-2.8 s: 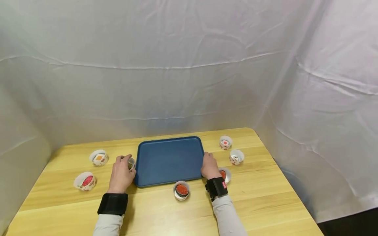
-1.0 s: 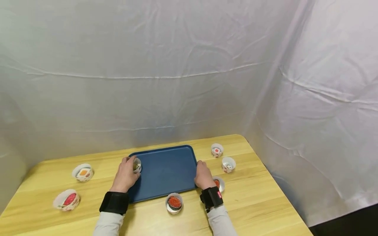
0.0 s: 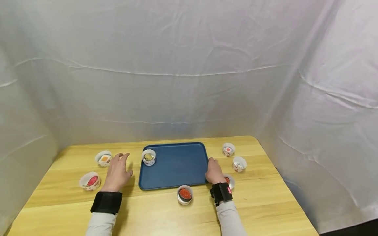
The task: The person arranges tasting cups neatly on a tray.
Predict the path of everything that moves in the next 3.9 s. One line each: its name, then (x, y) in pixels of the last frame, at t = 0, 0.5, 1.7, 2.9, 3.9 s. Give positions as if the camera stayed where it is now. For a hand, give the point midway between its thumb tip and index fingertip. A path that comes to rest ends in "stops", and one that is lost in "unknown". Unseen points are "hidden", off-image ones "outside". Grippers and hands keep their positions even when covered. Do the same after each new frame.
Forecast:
paper cup with pink-red food: (90, 182) (90, 182) (92, 179) (125, 170) (144, 168)
left hand: (127, 163) (110, 169) (94, 179) (126, 169) (146, 165)

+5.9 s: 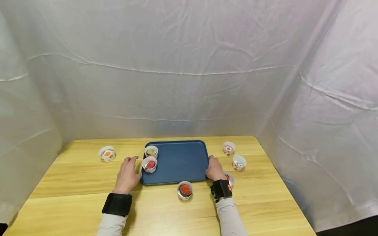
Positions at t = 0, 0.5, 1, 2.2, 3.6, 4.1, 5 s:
paper cup with orange-centered white sushi: (107, 154) (107, 154) (107, 154) (107, 154) (111, 156) (111, 159) (123, 159)
left hand: (136, 165) (131, 166) (123, 164) (116, 152) (113, 157) (112, 160) (124, 159)

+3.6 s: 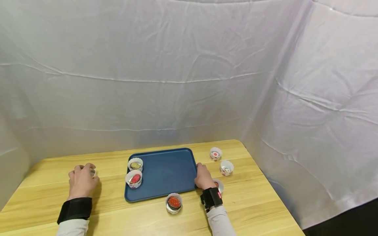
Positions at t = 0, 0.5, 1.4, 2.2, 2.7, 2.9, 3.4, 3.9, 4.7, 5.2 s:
paper cup with orange-centered white sushi: (90, 172) (90, 175) (104, 175) (125, 165) (129, 160) (132, 157) (146, 154) (155, 156) (155, 157) (155, 159)
left hand: (92, 173) (92, 177) (106, 174) (125, 165) (129, 160) (133, 157) (146, 152) (154, 154) (155, 156) (155, 159)

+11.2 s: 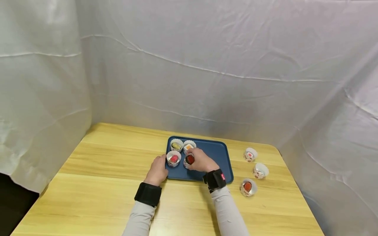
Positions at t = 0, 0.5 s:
right hand: (184, 160) (192, 160)

